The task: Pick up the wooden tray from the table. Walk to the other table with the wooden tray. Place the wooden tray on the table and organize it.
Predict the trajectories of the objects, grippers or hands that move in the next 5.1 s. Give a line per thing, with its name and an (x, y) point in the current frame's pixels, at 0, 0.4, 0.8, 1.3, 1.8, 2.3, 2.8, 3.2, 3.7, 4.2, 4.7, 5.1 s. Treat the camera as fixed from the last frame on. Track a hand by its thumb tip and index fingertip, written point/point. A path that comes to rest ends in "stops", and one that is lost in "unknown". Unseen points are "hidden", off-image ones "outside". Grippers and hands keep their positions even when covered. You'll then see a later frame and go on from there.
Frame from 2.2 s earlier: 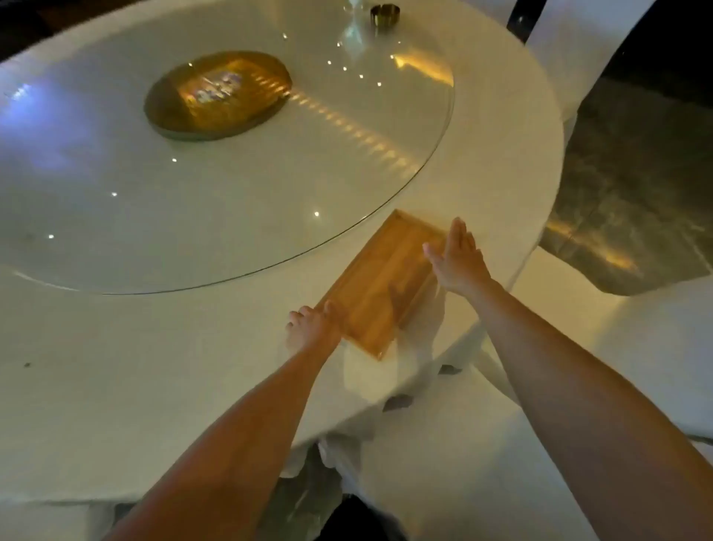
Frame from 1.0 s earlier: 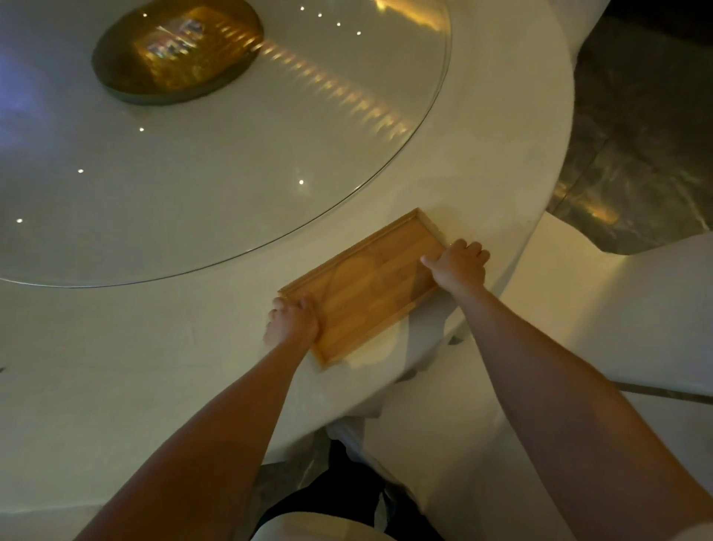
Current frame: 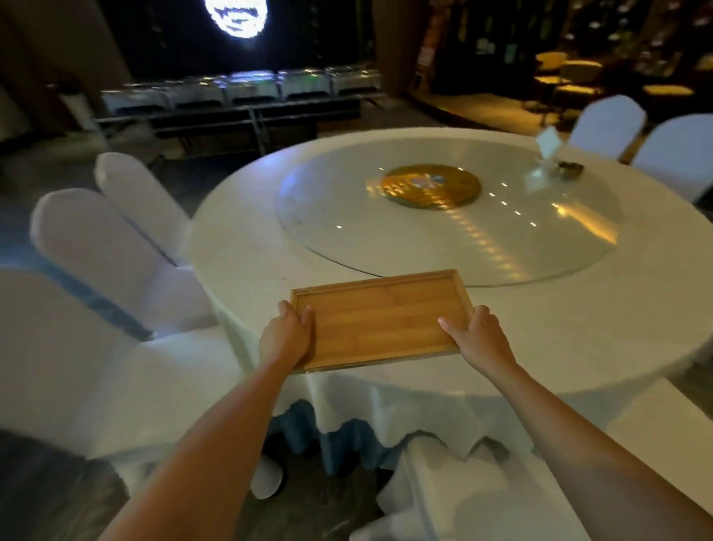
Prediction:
rectangular wooden tray: (381, 320) (117, 339) outside outside outside outside outside outside outside outside stops
left hand: (307, 302)/(291, 308) outside outside outside outside outside outside outside outside outside stops
right hand: (440, 316)/(471, 313) (168, 311)/(214, 294) outside outside outside outside outside outside outside outside outside outside

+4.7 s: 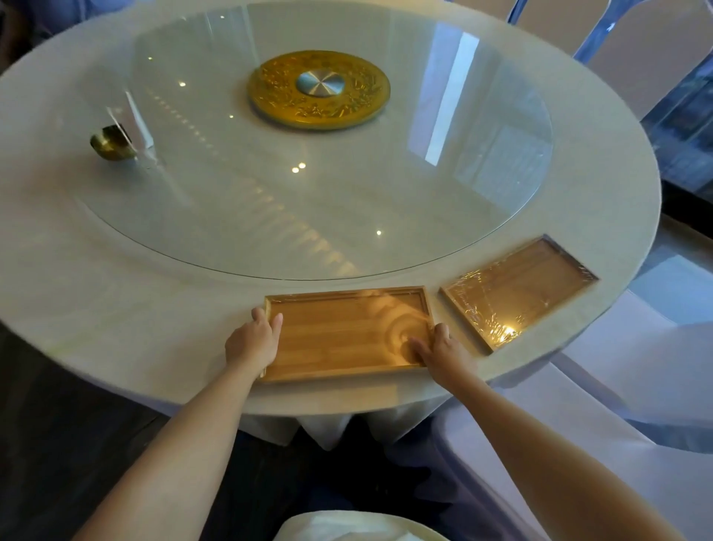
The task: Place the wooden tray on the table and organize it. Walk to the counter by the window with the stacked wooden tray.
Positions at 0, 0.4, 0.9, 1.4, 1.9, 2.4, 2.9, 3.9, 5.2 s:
rectangular wooden tray: (348, 332) (347, 333) (355, 343) (355, 343) (355, 343) (355, 343) (355, 343) (355, 343) (363, 366)
plastic-wrapped wooden tray: (519, 291) (519, 291) (525, 284) (505, 293) (502, 292) (478, 273) (376, 291) (348, 325) (366, 318)
left hand: (276, 312)/(257, 321) (276, 312)/(255, 323) (348, 285)/(335, 291) (468, 295)/(438, 303) (467, 299)/(434, 311) (434, 273)/(403, 281) (309, 294)/(278, 296) (279, 322)/(253, 326) (291, 304)/(283, 330)
right hand: (411, 333)/(431, 337) (412, 334)/(431, 342) (464, 295)/(474, 301) (566, 257)/(577, 256) (568, 264)/(580, 266) (548, 262)/(564, 266) (440, 287)/(461, 288) (409, 331)/(439, 328) (436, 323)/(431, 332)

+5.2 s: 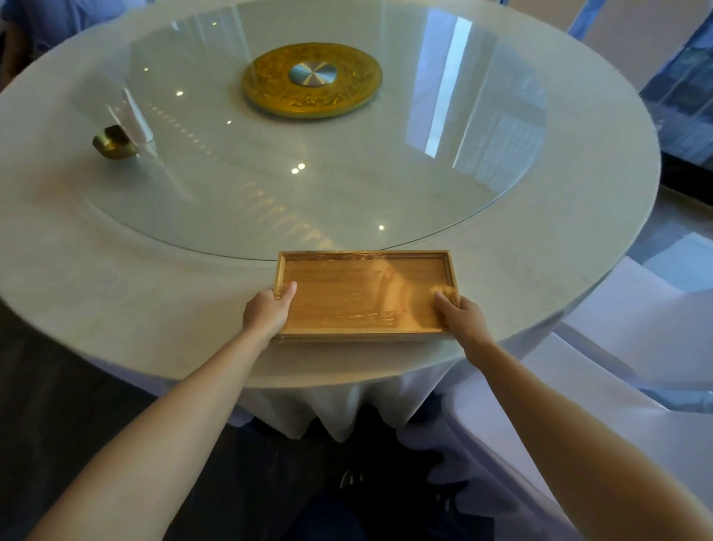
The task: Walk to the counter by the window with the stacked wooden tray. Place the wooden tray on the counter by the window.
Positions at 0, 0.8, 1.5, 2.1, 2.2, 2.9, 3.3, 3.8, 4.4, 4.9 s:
rectangular wooden tray: (365, 337) outside hidden hidden hidden hidden hidden hidden hidden hidden
plastic-wrapped wooden tray: (367, 293) outside hidden hidden hidden hidden hidden hidden hidden hidden
left hand: (293, 281)/(286, 308) outside unknown
right hand: (435, 292)/(431, 302) outside unknown

